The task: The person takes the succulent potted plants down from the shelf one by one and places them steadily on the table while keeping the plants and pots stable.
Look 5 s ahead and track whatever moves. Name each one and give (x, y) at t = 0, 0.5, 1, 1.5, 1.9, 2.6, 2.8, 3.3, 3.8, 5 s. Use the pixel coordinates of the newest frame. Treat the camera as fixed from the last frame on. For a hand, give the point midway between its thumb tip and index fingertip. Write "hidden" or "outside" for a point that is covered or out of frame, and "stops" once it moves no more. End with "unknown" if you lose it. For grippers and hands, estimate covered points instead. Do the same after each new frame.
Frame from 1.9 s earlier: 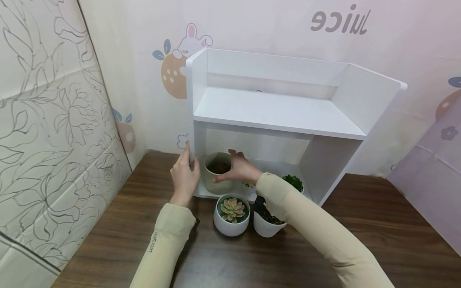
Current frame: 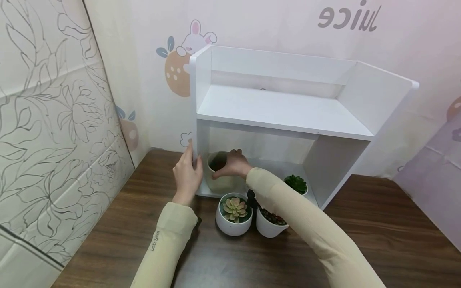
cream pot with red-orange succulent: (221, 172) (221, 173) (220, 172) (223, 170) (226, 169) (230, 166) (231, 165) (238, 165) (240, 169) (236, 188)
right hand: (228, 165) (227, 165) (226, 166) (228, 165) (231, 165) (237, 160) (238, 159) (245, 157) (248, 160) (245, 179)

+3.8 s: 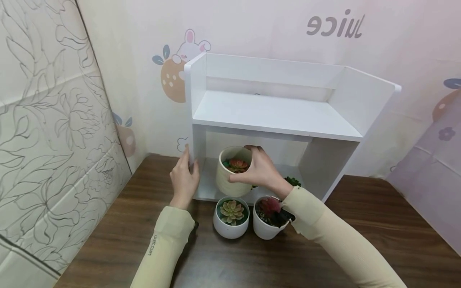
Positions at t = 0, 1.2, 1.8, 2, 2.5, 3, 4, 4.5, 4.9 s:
cream pot with red-orange succulent: (235, 171) (231, 189) (233, 199) (233, 203) (234, 214) (235, 228) (236, 244) (236, 249) (236, 250)
right hand: (242, 162) (240, 181) (241, 192) (241, 196) (240, 207) (241, 222) (241, 238) (242, 244) (242, 244)

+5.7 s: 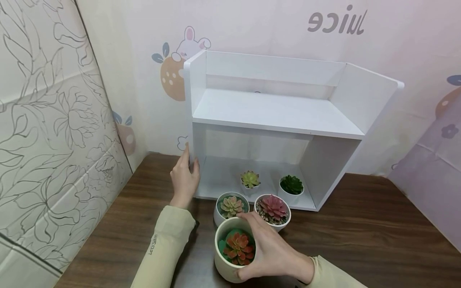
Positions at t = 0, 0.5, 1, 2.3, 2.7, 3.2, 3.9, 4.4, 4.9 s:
right hand: (242, 242) (242, 241) (242, 243) (247, 239) (253, 228) (257, 208) (265, 185) (267, 179) (266, 177)

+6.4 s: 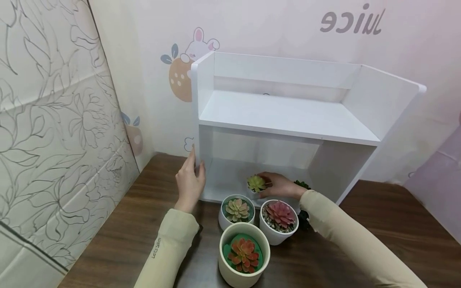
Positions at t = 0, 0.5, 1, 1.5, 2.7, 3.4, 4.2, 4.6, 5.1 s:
small square white pot with yellow-green succulent: (256, 186) (254, 188) (256, 189) (257, 187) (263, 184) (270, 186) (275, 197) (280, 202) (284, 214)
right hand: (264, 185) (263, 188) (265, 191) (266, 189) (272, 186) (278, 189) (284, 200) (289, 207) (294, 218)

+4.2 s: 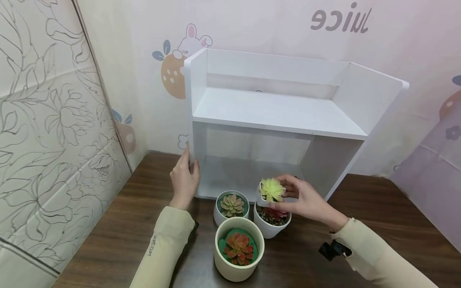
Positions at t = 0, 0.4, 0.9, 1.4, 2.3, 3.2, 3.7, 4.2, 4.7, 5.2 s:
small square white pot with yellow-green succulent: (271, 192) (275, 197) (279, 208) (285, 221) (284, 243) (281, 249) stops
right hand: (279, 195) (283, 201) (288, 210) (294, 224) (293, 246) (290, 254) stops

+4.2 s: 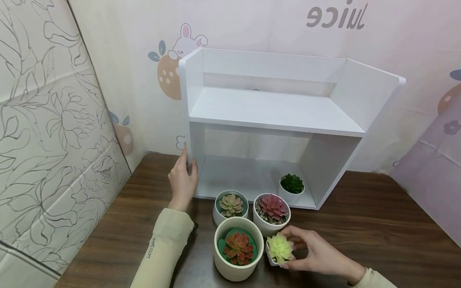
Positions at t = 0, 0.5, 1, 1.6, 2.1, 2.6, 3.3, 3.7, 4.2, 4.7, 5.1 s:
right hand: (288, 253) (287, 254) (288, 255) (289, 254) (290, 255) (301, 255) (308, 229) (310, 213) (311, 199) (309, 194) (306, 191)

